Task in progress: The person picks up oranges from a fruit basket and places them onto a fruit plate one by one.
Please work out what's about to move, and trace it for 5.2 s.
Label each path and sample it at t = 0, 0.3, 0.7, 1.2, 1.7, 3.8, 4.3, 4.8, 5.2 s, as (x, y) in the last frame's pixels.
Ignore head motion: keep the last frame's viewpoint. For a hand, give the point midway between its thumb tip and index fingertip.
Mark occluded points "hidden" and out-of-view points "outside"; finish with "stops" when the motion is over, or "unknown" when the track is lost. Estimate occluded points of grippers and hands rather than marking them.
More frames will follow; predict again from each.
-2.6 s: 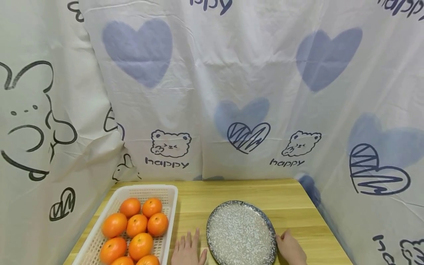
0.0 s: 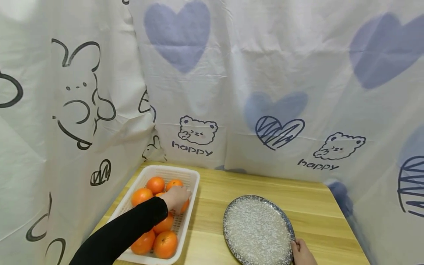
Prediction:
orange: hidden hidden (235, 169) (265, 198) (262, 207) (260, 204) stops
orange: (175, 185) (175, 185) (175, 185) (175, 185) (175, 185) hidden hidden (193, 174) (240, 168)

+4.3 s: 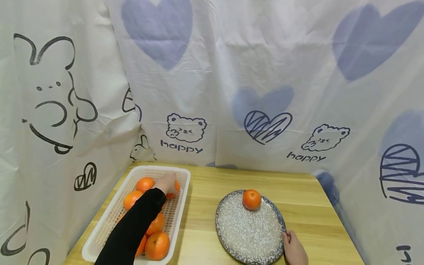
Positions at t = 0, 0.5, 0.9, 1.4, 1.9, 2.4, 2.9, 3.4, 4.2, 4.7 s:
orange: hidden (183, 173) (229, 165) (281, 189) (273, 213) (272, 213) stops

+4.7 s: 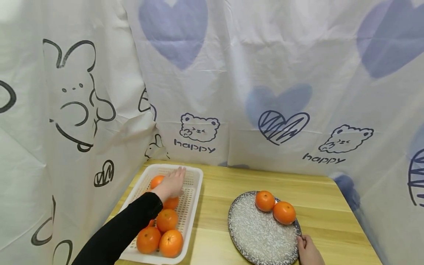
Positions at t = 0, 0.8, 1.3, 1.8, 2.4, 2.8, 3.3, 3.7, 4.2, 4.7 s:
orange: (170, 202) (177, 190) (181, 184) (229, 173) (243, 197) (245, 199) stops

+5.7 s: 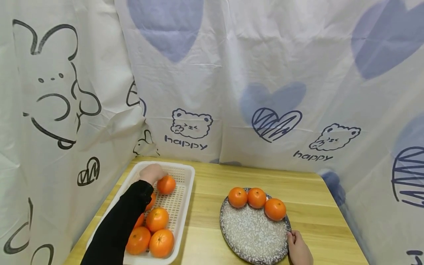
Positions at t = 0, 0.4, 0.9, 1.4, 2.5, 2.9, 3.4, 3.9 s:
orange: (166, 185) (176, 186) (176, 191) (174, 188) (272, 215) (282, 233) (280, 239) (276, 238)
left hand: (162, 177) (172, 182) (176, 189) (176, 187) (271, 216) (283, 234) (280, 241) (277, 239)

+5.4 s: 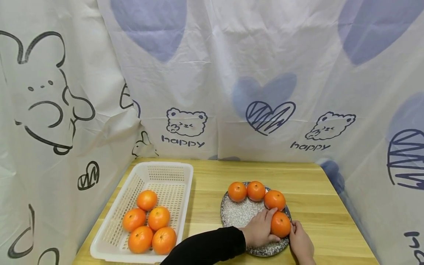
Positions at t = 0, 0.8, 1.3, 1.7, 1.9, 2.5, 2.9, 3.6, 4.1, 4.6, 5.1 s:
orange: (158, 218) (158, 218) (158, 218) (159, 219) (159, 219) (170, 191) (213, 170) (260, 212) stops
left hand: (278, 224) (226, 160) (165, 203) (159, 221) (159, 221) (173, 193) (215, 171) (262, 216) (261, 218) (259, 218) (264, 216)

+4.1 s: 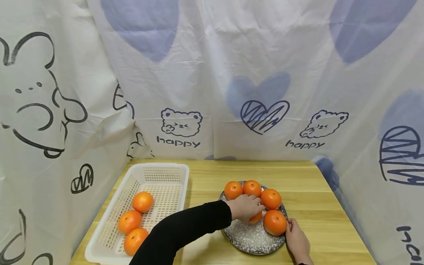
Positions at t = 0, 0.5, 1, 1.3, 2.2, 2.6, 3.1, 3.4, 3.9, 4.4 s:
orange: (142, 202) (142, 202) (142, 202) (142, 202) (142, 202) (142, 202) (142, 202) (142, 202) (148, 194) (187, 175)
left hand: (257, 217) (255, 217) (260, 214) (259, 212) (204, 153) (156, 172) (149, 194) (146, 202) (153, 193) (193, 177)

